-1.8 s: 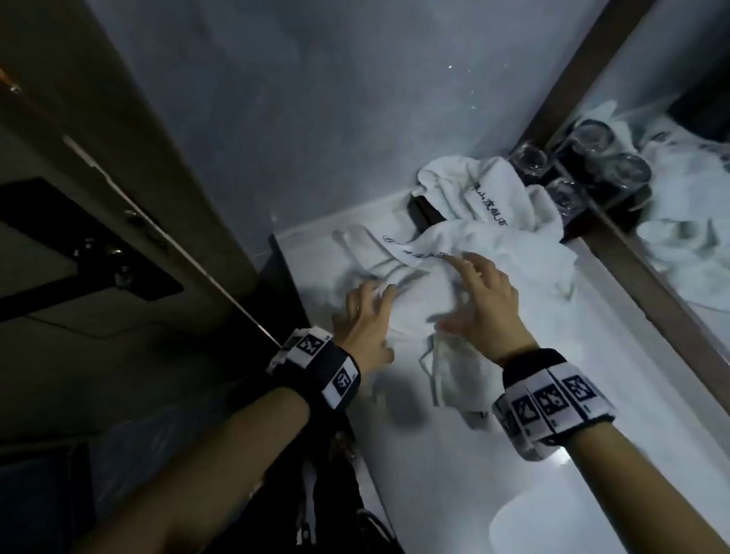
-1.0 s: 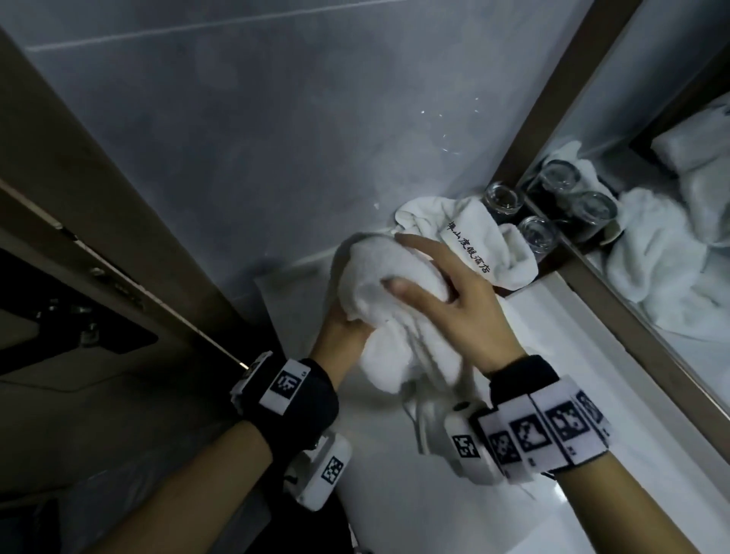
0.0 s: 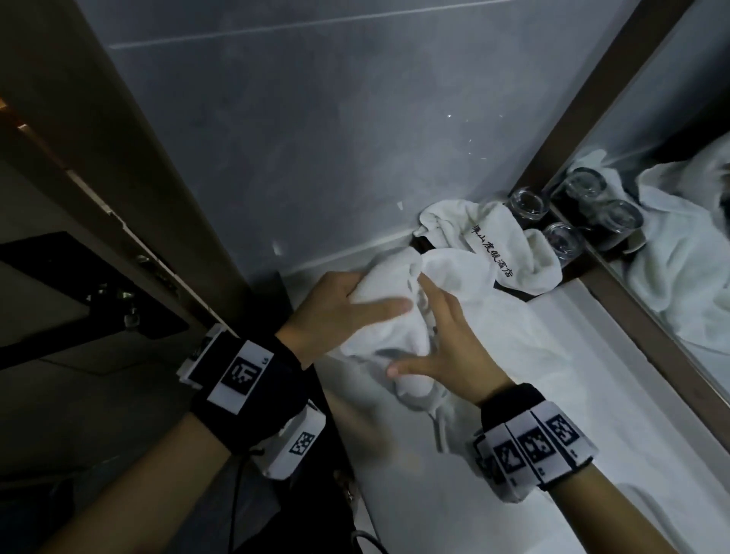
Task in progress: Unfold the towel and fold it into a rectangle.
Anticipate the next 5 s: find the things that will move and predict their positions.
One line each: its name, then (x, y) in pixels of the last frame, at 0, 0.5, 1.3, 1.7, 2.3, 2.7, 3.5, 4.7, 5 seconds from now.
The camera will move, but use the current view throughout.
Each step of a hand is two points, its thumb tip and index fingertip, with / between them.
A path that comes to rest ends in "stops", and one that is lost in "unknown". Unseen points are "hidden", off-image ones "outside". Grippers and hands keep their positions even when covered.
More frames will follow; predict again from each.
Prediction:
white towel with red lettering and round logo: (399, 320) (370, 321) (390, 314) (399, 335) (369, 345) (383, 355) (362, 382) (395, 473) (398, 390)
left hand: (406, 298)/(399, 295) (342, 282)/(375, 257) (370, 314)/(364, 242) (307, 293)/(297, 292) (331, 293)/(355, 301) (371, 311)/(390, 302) (220, 374)/(253, 367) (272, 462)/(292, 439) (303, 322)/(308, 319)
right hand: (383, 373)/(417, 269) (380, 355)/(406, 297) (424, 331)/(412, 312) (427, 308)/(454, 303) (378, 368)/(392, 320) (397, 341)/(427, 364) (458, 406)/(466, 398) outside/(523, 481) (489, 337)/(519, 347)

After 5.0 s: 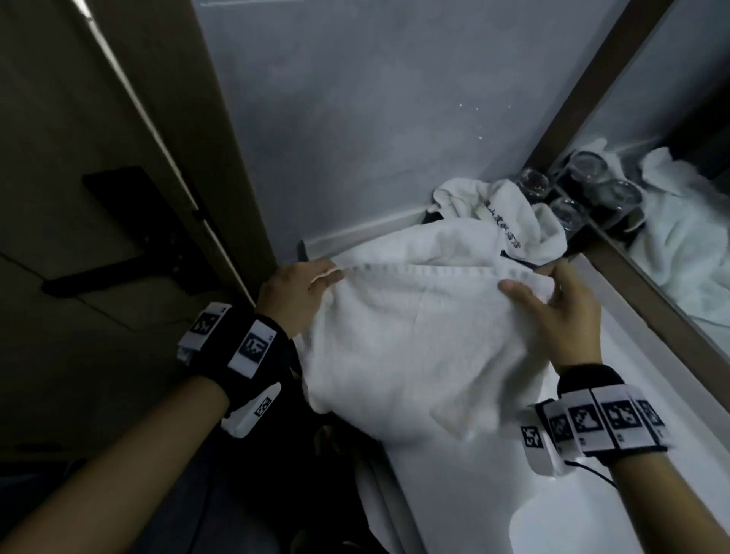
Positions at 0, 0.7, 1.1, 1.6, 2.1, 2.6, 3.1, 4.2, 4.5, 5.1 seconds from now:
white towel with red lettering and round logo: (420, 331) (417, 315) (417, 299) (410, 313) (376, 352) (378, 371) (375, 363) (367, 370) (350, 346) (327, 298)
left hand: (334, 271)/(336, 272) (365, 266)/(364, 242) (380, 240)/(371, 247) (331, 305)/(321, 291) (366, 297)/(369, 275) (358, 326)/(365, 324) (347, 282)/(349, 290) (360, 283)/(369, 283) (315, 252)/(330, 232) (180, 208)/(193, 211)
right hand: (503, 281)/(531, 289) (453, 253)/(454, 237) (447, 212)/(464, 207) (469, 217)/(489, 212) (344, 345)/(339, 271) (383, 295)/(376, 292) (390, 322)/(382, 296) (353, 298)/(400, 267) (387, 345)/(393, 292) (445, 272)/(437, 283)

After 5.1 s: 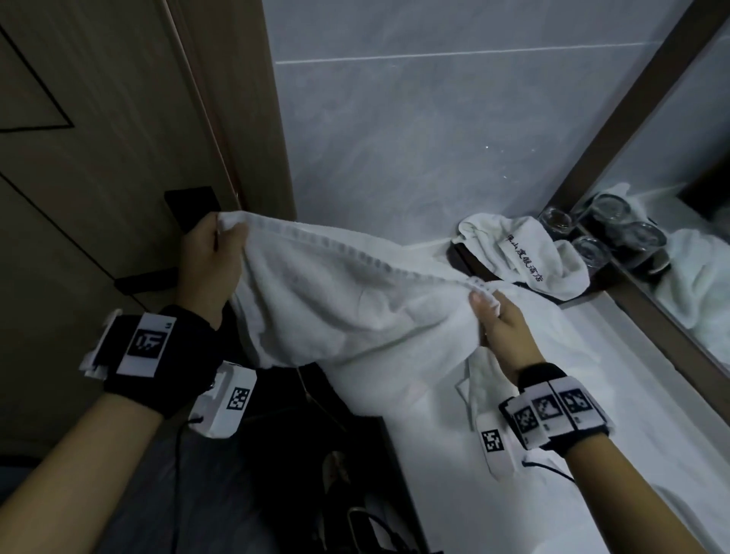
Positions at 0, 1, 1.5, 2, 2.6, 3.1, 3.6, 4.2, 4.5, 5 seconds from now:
white towel with red lettering and round logo: (359, 308) (453, 338) (444, 348) (450, 351) (455, 361) (450, 355) (445, 361) (438, 379) (447, 373) (449, 316)
left hand: (243, 220)/(253, 223) (386, 294)/(384, 277) (426, 427)/(454, 403) (427, 467)/(446, 424) (398, 411)/(401, 403) (356, 399)/(351, 398) (344, 398)/(337, 380) (301, 382)/(304, 382) (319, 349)/(328, 337) (337, 271)/(339, 271)
right hand: (470, 294)/(461, 304) (529, 291)/(548, 260) (495, 404)/(547, 401) (483, 435)/(507, 424) (547, 463)/(585, 486) (506, 450)/(541, 449) (516, 454)/(539, 461) (542, 442)/(539, 434) (533, 464)/(537, 439) (573, 313)/(576, 319)

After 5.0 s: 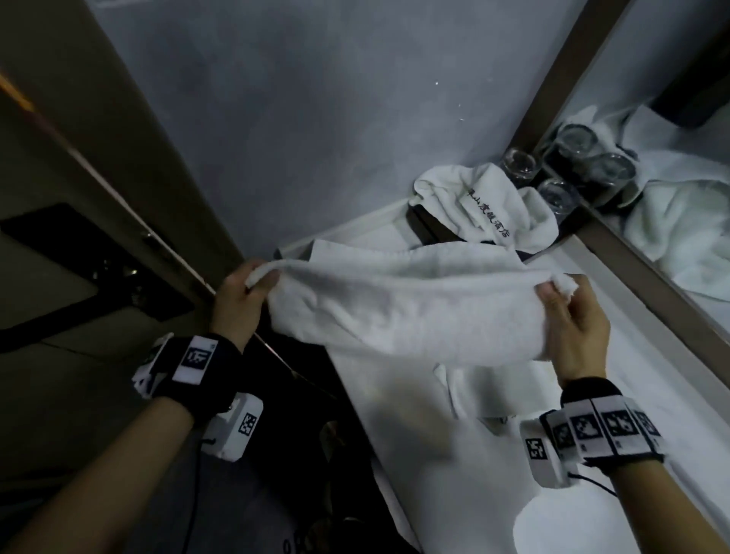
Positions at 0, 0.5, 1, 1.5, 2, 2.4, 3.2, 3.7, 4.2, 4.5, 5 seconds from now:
white towel with red lettering and round logo: (408, 306) (416, 284) (425, 277) (381, 295) (412, 309) (407, 313) (416, 323) (420, 364) (405, 374) (404, 370) (400, 365)
crumpled white towel: (496, 383) (496, 383) (496, 383) (508, 320) (559, 328) (572, 334) stops
left hand: (274, 271)/(278, 271) (316, 249)/(312, 236) (440, 288)/(439, 230) (383, 303)/(390, 293) (410, 310)/(422, 300) (405, 303)/(414, 297) (353, 383)/(377, 346) (341, 342)/(353, 322) (407, 408)/(387, 344) (400, 398)/(384, 323) (379, 307)/(404, 267)
right hand: (543, 283)/(546, 293) (508, 227)/(518, 227) (468, 249)/(488, 231) (440, 340)/(449, 295) (544, 352)/(507, 316) (495, 309)/(487, 287) (509, 339)/(529, 343) (502, 406)/(519, 404) (462, 398)/(483, 424) (454, 380)/(473, 391) (407, 305)/(405, 291)

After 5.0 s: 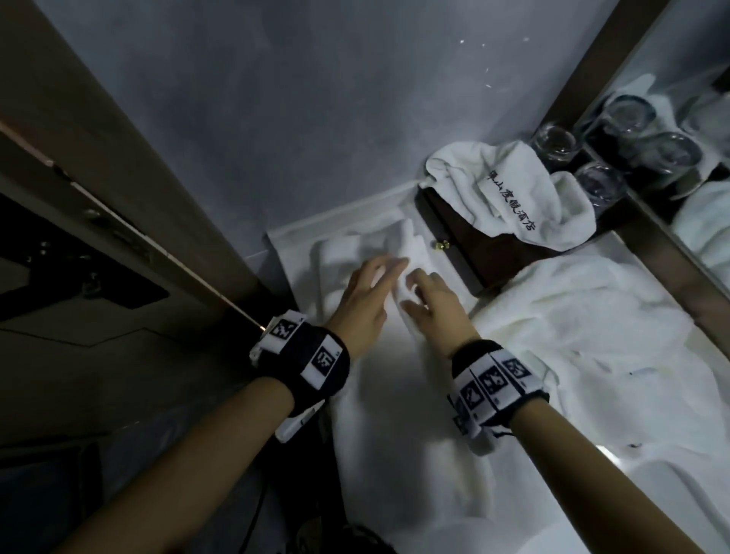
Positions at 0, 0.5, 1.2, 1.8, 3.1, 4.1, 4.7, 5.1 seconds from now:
white towel with red lettering and round logo: (394, 371) (400, 372) (402, 383) (403, 395) (404, 402) (406, 412) (397, 409) (397, 400)
left hand: (373, 304)/(405, 259) (422, 237)/(429, 209) (403, 398)/(409, 353) outside/(418, 454) (387, 526)/(421, 465) (382, 545)/(382, 475) (354, 510)/(358, 491) (345, 464)/(349, 429)
right hand: (407, 303)/(406, 286) (431, 330)/(439, 339) (451, 423)/(444, 440) (488, 468)/(471, 478) (487, 512)/(487, 517) (474, 519)/(472, 500) (458, 513)/(452, 493) (446, 449)/(485, 481)

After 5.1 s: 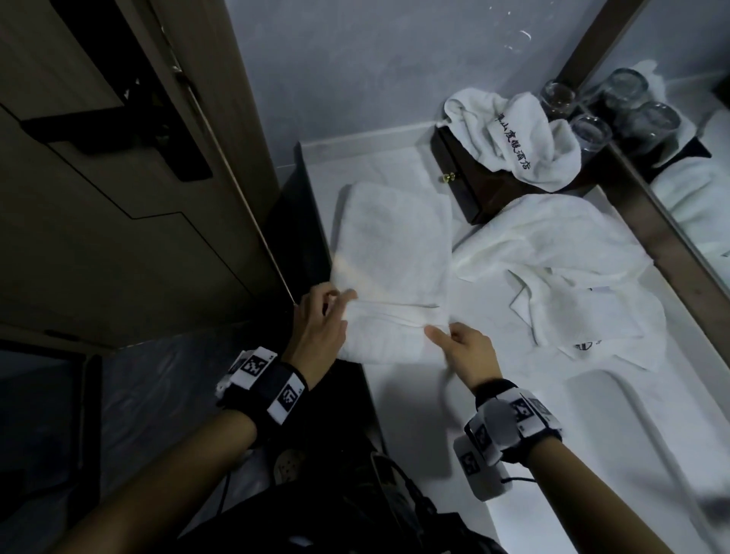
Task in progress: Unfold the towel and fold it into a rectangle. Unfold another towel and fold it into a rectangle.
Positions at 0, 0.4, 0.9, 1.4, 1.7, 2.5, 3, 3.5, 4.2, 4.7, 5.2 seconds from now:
white towel with red lettering and round logo: (394, 276) (391, 277) (393, 265) (397, 258) (396, 256) (405, 247) (403, 233) (402, 210) (394, 168) (394, 146) (395, 143)
left hand: (344, 319)/(350, 294) (336, 351)/(373, 312) (349, 306)/(359, 275) (351, 284)/(365, 281) (346, 342)/(360, 291) (363, 228)/(365, 210) (364, 251)/(389, 207) (371, 226)/(381, 184) (371, 194)/(392, 141) (369, 182)/(398, 159) (368, 175)/(404, 167)
right hand: (427, 326)/(457, 347) (421, 343)/(412, 324) (428, 317)/(429, 298) (431, 266)/(440, 275) (412, 289)/(422, 275) (433, 248)/(451, 253) (436, 238)/(454, 225) (427, 234)/(430, 198) (408, 173)/(441, 186) (425, 159)/(416, 174) (427, 178)/(424, 182)

